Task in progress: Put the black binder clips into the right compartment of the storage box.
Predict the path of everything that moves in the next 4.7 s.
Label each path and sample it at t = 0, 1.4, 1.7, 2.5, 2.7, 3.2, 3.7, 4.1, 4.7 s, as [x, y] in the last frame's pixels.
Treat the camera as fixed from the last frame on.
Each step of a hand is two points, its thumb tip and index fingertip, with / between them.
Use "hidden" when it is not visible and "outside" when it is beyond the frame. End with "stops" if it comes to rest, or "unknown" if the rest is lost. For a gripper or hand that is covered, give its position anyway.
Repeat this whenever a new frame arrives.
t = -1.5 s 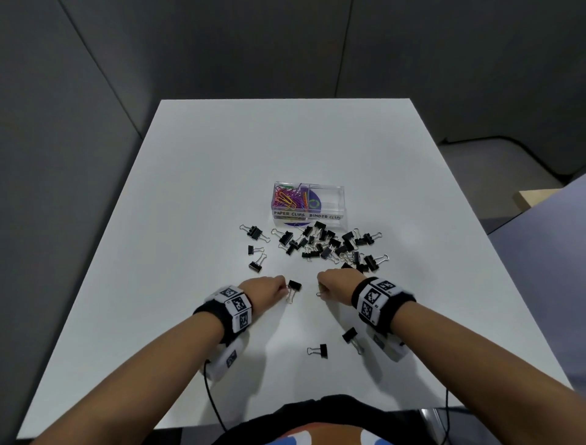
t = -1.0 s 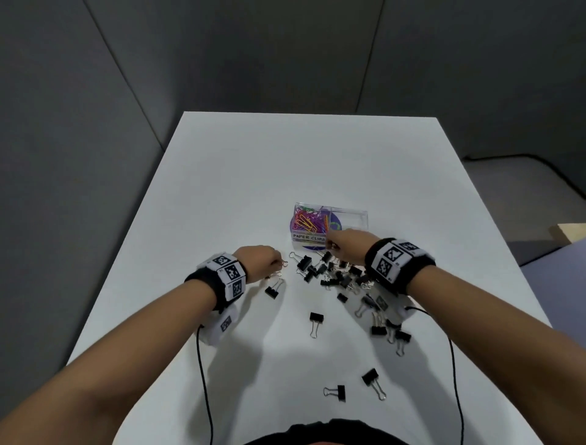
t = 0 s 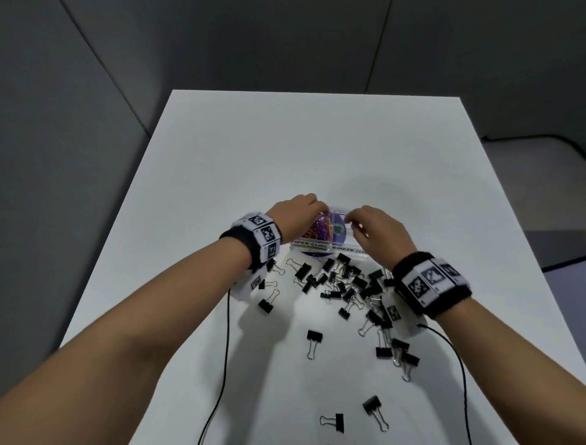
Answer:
left hand: [315, 213]/[327, 204] [293, 297]/[293, 265] [288, 323]/[289, 279] [311, 318]/[315, 305] [309, 318]/[315, 303] [309, 313]/[312, 303] [298, 303]/[305, 302] [300, 305]/[306, 306] [359, 224]/[368, 217]
right hand: [352, 222]/[345, 220] [374, 312]/[379, 277] [406, 376]/[405, 319] [374, 340]/[367, 306] [370, 329]/[369, 306] [367, 320]/[368, 306] [373, 244]/[372, 242] [360, 225]/[348, 215] [359, 299]/[351, 274]

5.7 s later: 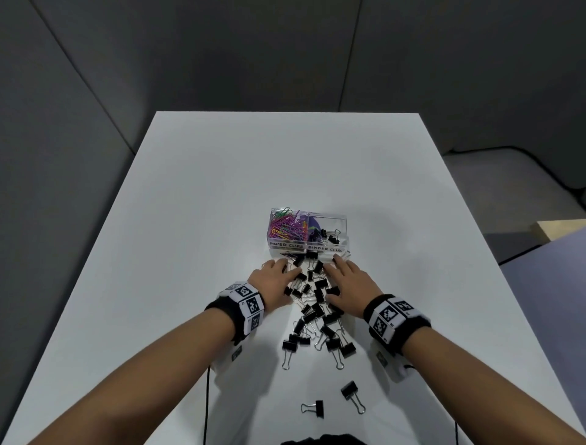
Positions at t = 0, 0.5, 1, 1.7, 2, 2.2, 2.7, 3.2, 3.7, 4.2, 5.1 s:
left hand: [293, 297]/[300, 264] [290, 290]/[296, 272] [285, 288]/[291, 279] [288, 279]/[293, 274] [285, 284]/[292, 282] [284, 285]/[292, 283] [284, 290]/[292, 289] [327, 247]/[334, 245] [334, 243]/[337, 242] [293, 273]/[306, 254] [287, 270]/[298, 264]
right hand: [325, 293]/[324, 261] [331, 285]/[324, 267] [334, 285]/[328, 276] [337, 279]/[332, 277] [345, 278]/[339, 276] [339, 252]/[334, 255] [324, 230]/[315, 233] [344, 221]/[337, 226] [337, 275]/[322, 261] [339, 285]/[330, 273] [338, 287]/[340, 283]

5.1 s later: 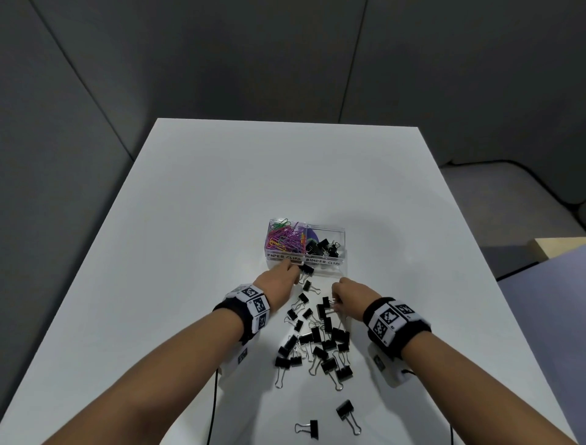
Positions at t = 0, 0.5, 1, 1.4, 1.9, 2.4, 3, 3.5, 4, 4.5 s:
left hand: [284, 282]/[295, 276] [302, 303]/[302, 291] [295, 291]/[299, 288] [298, 293]/[291, 291] [296, 318]/[293, 305] [296, 305]/[289, 300] [303, 273]/[301, 270] [322, 230]/[322, 228] [334, 249]/[330, 247] [291, 281]/[303, 273]
right hand: [336, 301]/[337, 296] [338, 302]/[328, 294] [349, 295]/[339, 300] [325, 295]/[328, 292] [316, 319]/[330, 302] [323, 306]/[326, 305] [320, 280]/[327, 286] [334, 232]/[330, 233] [335, 288]/[327, 281] [333, 299]/[333, 298]

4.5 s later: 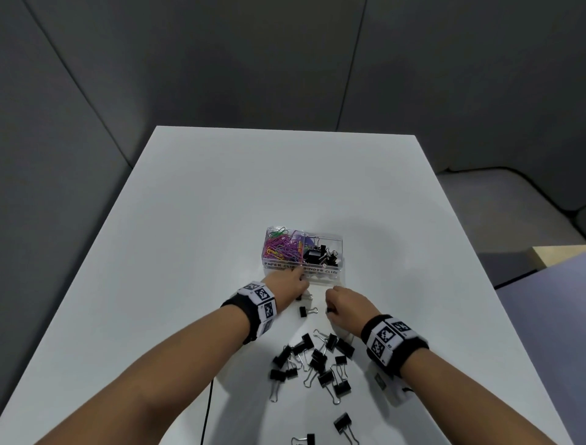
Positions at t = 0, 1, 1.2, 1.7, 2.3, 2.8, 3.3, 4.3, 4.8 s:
left hand: [288, 289]/[300, 282] [274, 323]/[280, 318] [285, 354]/[287, 330] [290, 345]/[295, 329] [275, 328]/[290, 309] [278, 351]/[266, 335] [278, 337]/[272, 331] [318, 239]/[319, 236] [307, 280]/[310, 275]
right hand: [330, 308]/[330, 308] [307, 313]/[312, 303] [314, 306]/[315, 303] [311, 324]/[316, 314] [323, 313]/[320, 304] [308, 336]/[320, 320] [325, 332]/[331, 331] [340, 249]/[332, 239] [354, 316]/[350, 307]

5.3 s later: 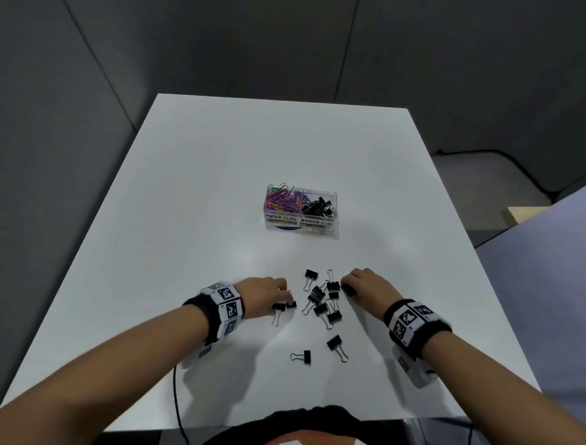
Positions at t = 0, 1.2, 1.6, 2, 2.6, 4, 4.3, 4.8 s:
black binder clip: [304, 357] [304, 357] [304, 357] [304, 357] [299, 338] hidden hidden hidden
small black binder clip: [291, 304] [291, 304] [291, 304] [291, 304] [291, 304] [299, 305] [298, 301] [291, 226]
black binder clip: [320, 310] [320, 310] [320, 310] [320, 310] [320, 310] [320, 304] [323, 295] hidden
black binder clip: [334, 317] [334, 317] [334, 303] [334, 305] [334, 302] hidden hidden hidden
left hand: [277, 308]/[294, 297] [283, 307]/[283, 300] [278, 301]/[271, 295] [301, 334]/[307, 326] [302, 341]/[305, 328] [295, 300]/[290, 296] [293, 297]/[285, 296] [287, 223]/[281, 224]
right hand: [349, 291]/[340, 280] [330, 335]/[330, 320] [335, 320]/[338, 321] [339, 295]/[341, 294] [326, 311]/[337, 299] [324, 307]/[328, 295] [328, 297]/[328, 289] [320, 197]/[319, 192]

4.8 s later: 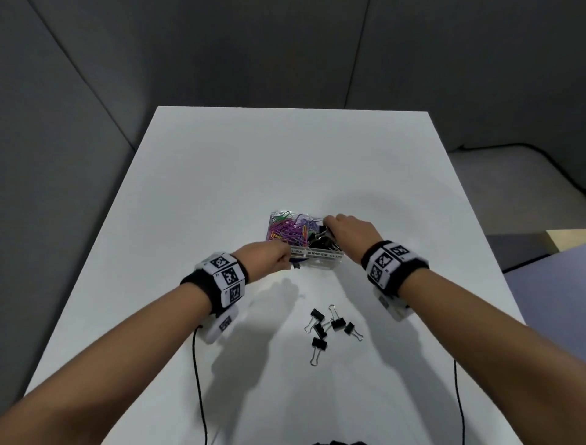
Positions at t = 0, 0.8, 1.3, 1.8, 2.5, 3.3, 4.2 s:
left hand: [290, 262]/[284, 263] [328, 233]/[332, 228] [317, 320]/[325, 306] [305, 311]/[312, 305] [322, 320]/[320, 307] [299, 316]/[294, 312] [317, 239]/[322, 240]
right hand: [329, 229]/[327, 222] [351, 295]/[348, 289] [346, 324]/[349, 321] [337, 303]/[348, 301] [339, 324]/[345, 312] [326, 352]/[310, 336] [326, 230]/[326, 223]

